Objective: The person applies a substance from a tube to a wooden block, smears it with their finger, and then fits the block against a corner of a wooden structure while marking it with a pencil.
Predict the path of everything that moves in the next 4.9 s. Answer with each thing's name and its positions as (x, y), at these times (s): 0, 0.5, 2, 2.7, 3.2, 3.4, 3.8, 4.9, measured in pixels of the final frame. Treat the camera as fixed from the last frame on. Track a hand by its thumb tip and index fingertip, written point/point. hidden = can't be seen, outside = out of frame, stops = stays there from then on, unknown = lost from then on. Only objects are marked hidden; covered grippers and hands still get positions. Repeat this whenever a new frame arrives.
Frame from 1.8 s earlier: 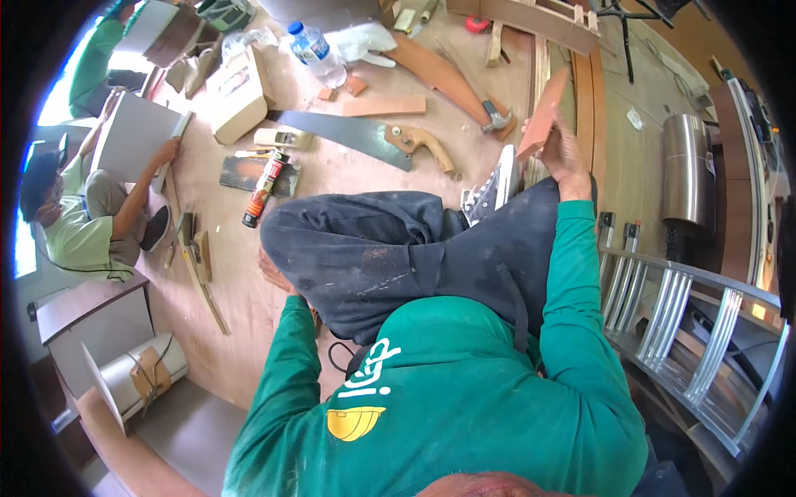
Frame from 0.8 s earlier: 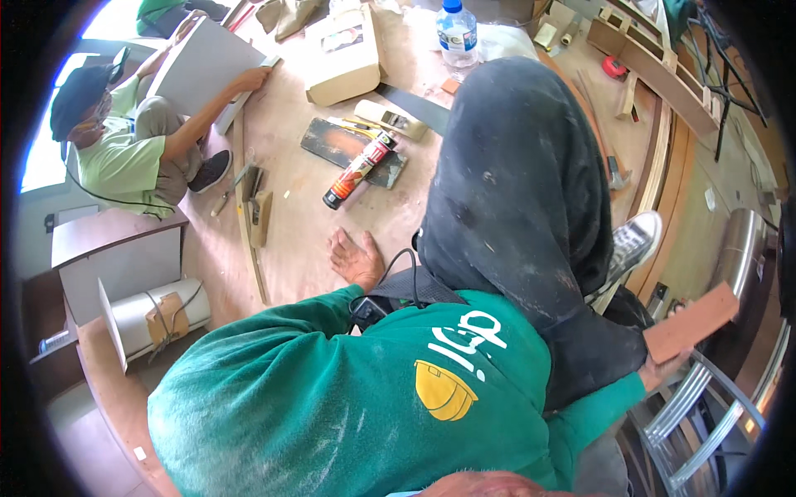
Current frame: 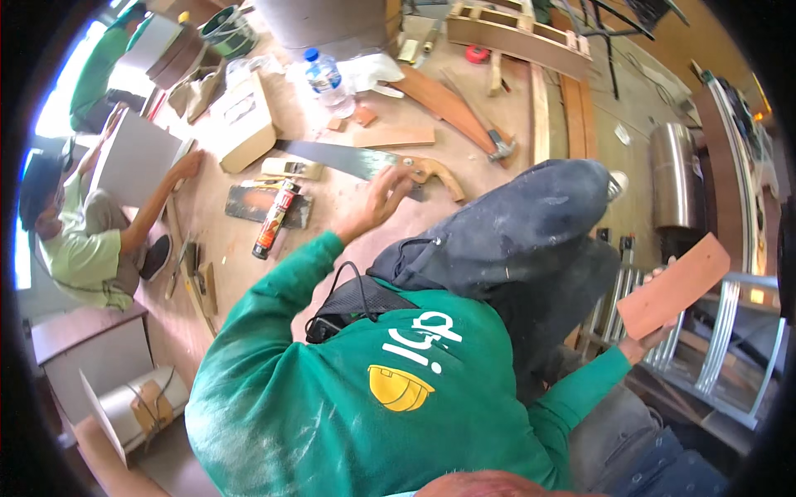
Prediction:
reddish-brown wooden block: (673, 286) (662, 290) (700, 176) (747, 110) hidden hidden (733, 72) (693, 48)
black pencil with yellow end: hidden hidden (573, 129) (563, 97) (555, 77) (568, 60) (616, 23) (682, 11)
left hand: (411, 186)/(413, 171) (407, 70)/(404, 62) (570, 116)/(565, 115) (461, 141)/(457, 151) (560, 76)/(554, 86) (573, 61)/(569, 70) (621, 23)/(613, 28) (686, 11)/(682, 14)
right hand: (672, 323)/(670, 262) (658, 336)/(655, 276) (705, 186)/(696, 178) unknown

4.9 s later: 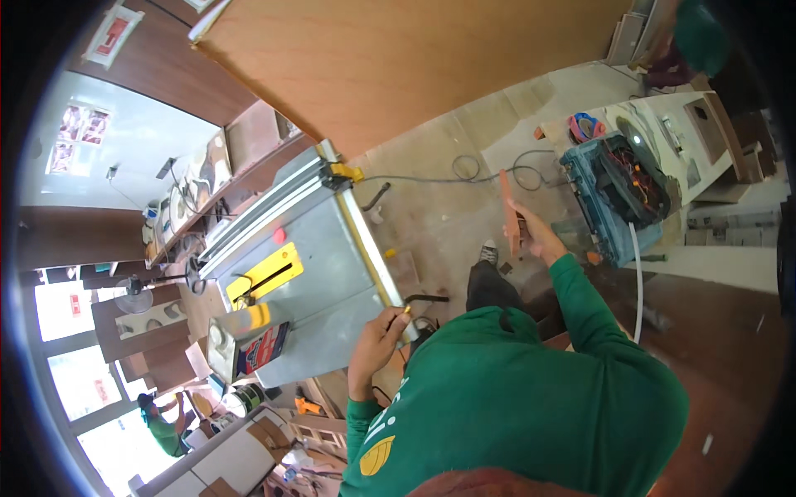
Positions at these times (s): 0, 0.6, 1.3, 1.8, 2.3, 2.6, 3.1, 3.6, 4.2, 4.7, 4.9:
reddish-brown wooden block: (510, 215) (549, 150) (531, 83) (550, 53) (602, 30) (622, 27) (638, 19) (662, 28) (708, 45) (722, 56) (720, 56)
black pencil with yellow end: (400, 316) (441, 215) (469, 26) (535, 20) (580, 6) outside (626, 5) (652, 14) (694, 34) (709, 56) (713, 70)
left hand: (405, 317)/(407, 317) (451, 213)/(448, 222) (484, 40)/(484, 34) (534, 26)/(543, 25) (584, 13)/(582, 13) (608, 13)/(603, 13) (633, 11)/(627, 10) (658, 21)/(653, 19) (700, 36)/(699, 40) (716, 48)/(714, 53) (715, 50)/(713, 52)
right hand: (513, 200)/(507, 217) (556, 144)/(547, 158) (540, 79)/(541, 96) (551, 55)/(551, 66) (672, 38)/(680, 52) unknown

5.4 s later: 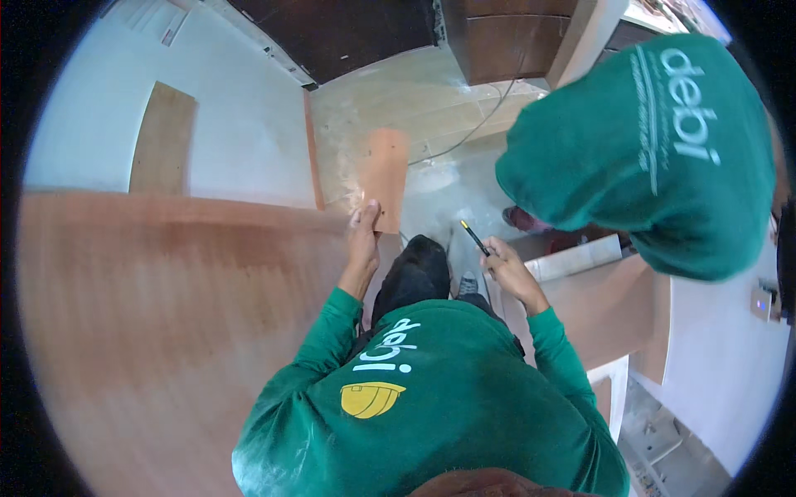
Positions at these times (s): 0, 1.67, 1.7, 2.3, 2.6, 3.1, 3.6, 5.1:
reddish-brown wooden block: (386, 180) (497, 40) (500, 40) (510, 62) (523, 80) (520, 95) (527, 97) (547, 104)
black pencil with yellow end: (476, 240) (528, 75) (529, 73) (542, 88) (540, 102) (547, 113) (546, 131) (556, 117)
left hand: (370, 202)/(375, 205) (483, 35)/(480, 41) (486, 35)/(483, 41) (492, 61)/(491, 61) (510, 82)/(508, 80) (508, 98)/(505, 98) (520, 104)/(516, 102) (547, 98)/(543, 96)
right hand: (484, 257)/(480, 251) (516, 67)/(506, 74) (518, 66)/(508, 72) (537, 80)/(527, 82) (533, 95)/(526, 101) (543, 115)/(550, 112) (544, 135)/(553, 132) (549, 112)/(555, 115)

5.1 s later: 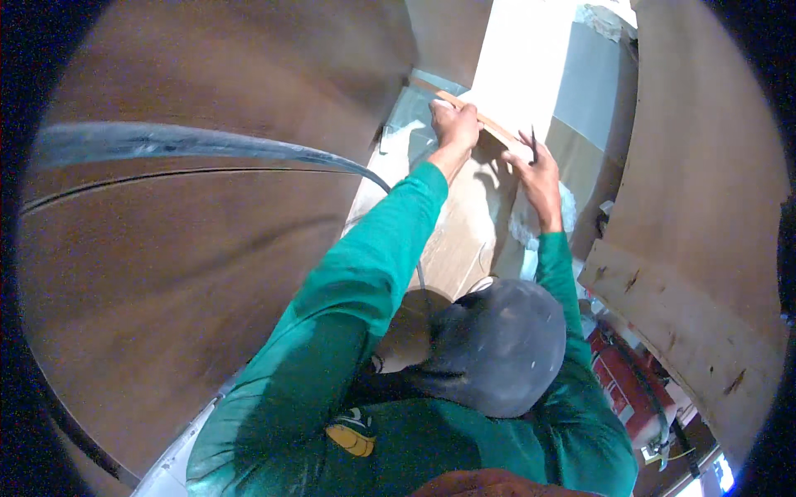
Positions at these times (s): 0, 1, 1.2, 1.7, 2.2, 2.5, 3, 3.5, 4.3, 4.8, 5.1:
reddish-brown wooden block: (486, 124) (467, 88) (469, 88) (455, 88) (460, 90) (461, 86) (473, 87) (472, 89) (461, 88) stops
black pencil with yellow end: (534, 144) (522, 106) (534, 111) (544, 67) (501, 65) (495, 62) (500, 62) (501, 62) (491, 64) (497, 58) (506, 53)
left hand: (471, 106)/(456, 105) (454, 84)/(449, 89) (452, 72)/(447, 81) (436, 71)/(433, 77) (442, 82)/(445, 79) (453, 89)/(451, 86) (460, 89)/(459, 86) (459, 85)/(448, 79) (444, 85)/(445, 79) stops
right hand: (513, 149)/(523, 135) (511, 111)/(515, 102) (523, 110)/(527, 108) (534, 62)/(525, 75) (496, 59)/(495, 75) (489, 67)/(495, 76) (494, 57)/(496, 73) (493, 56)/(495, 72) (468, 77)/(488, 73) (474, 72)/(490, 70) (499, 49)/(497, 63)

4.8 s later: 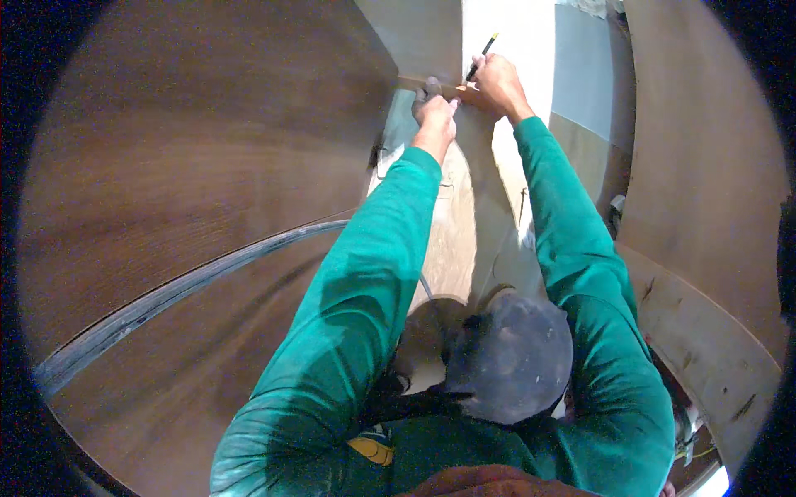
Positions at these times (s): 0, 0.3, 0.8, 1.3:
reddish-brown wooden block: (453, 92) (454, 94) (457, 109) (453, 119)
black pencil with yellow end: (481, 58) (490, 51) (567, 115) (519, 243)
left hand: (434, 86)/(429, 84) (438, 91)/(432, 85) (431, 101)/(428, 97) (436, 118)/(426, 113)
right hand: (460, 77)/(477, 72) (482, 48)/(483, 62) (556, 110)/(546, 119) (510, 249)/(525, 246)

